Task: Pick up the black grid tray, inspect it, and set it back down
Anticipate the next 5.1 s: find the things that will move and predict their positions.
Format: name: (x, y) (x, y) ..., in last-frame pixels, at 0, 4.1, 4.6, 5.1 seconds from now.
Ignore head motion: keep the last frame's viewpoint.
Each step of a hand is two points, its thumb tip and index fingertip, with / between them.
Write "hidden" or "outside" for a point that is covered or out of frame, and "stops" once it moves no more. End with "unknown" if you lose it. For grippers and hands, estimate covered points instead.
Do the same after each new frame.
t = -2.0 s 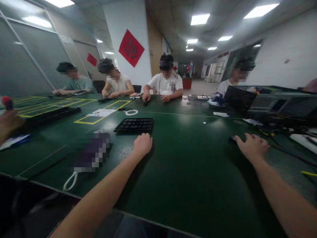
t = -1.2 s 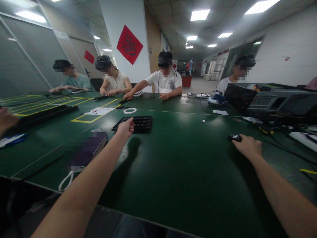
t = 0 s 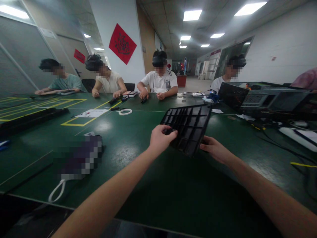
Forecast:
black grid tray: (186, 128) (202, 151) (203, 141) (187, 126)
left hand: (176, 132)/(171, 130) (174, 139)/(173, 142) (175, 137)/(173, 148) (168, 134)/(171, 138)

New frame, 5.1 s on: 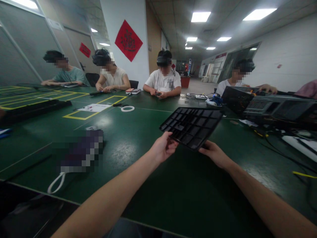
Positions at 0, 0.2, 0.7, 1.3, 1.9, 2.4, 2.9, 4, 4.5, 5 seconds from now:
black grid tray: (191, 127) (155, 118) (131, 123) (128, 123) stops
black computer mouse: (204, 145) (199, 142) (198, 143) (197, 145) (244, 142) (241, 141) (239, 142) (207, 143) stops
left hand: (171, 133)/(173, 138) (150, 126)/(152, 126) (134, 126)/(134, 126) (142, 132)/(145, 131) (158, 131)/(158, 128) (190, 162)/(191, 147) unknown
right hand: (197, 148)/(193, 139) (198, 147)/(195, 137) (198, 148)/(194, 139) (197, 150)/(193, 140) (240, 142)/(247, 141) (236, 138)/(244, 137) (235, 142)/(241, 140) (206, 145)/(204, 138) stops

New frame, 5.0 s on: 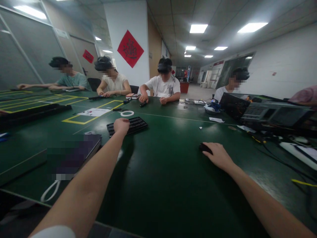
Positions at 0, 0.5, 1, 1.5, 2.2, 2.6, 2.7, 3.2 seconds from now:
black grid tray: (128, 126) (128, 126) (126, 126) (127, 126) (169, 139) (171, 145) stops
left hand: (129, 124)/(129, 121) (128, 125)/(126, 123) (130, 125)/(130, 124) (136, 131)/(133, 131) (164, 151)/(164, 150) (164, 148)/(164, 139) (168, 146)/(163, 139) (171, 147)/(166, 144)

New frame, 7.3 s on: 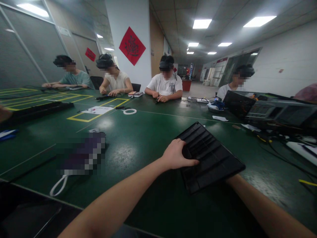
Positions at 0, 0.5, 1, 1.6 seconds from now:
black grid tray: (206, 157) (146, 124) (131, 125) (131, 124)
left hand: (198, 162)/(189, 147) (151, 126)/(139, 127) (139, 124)/(126, 123) (154, 135)/(153, 137)

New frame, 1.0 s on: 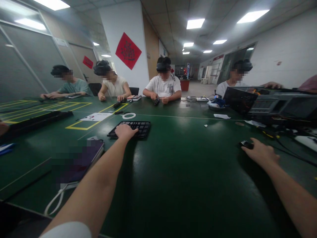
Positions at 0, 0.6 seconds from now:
left hand: (138, 128)/(126, 128) (155, 139)/(154, 141)

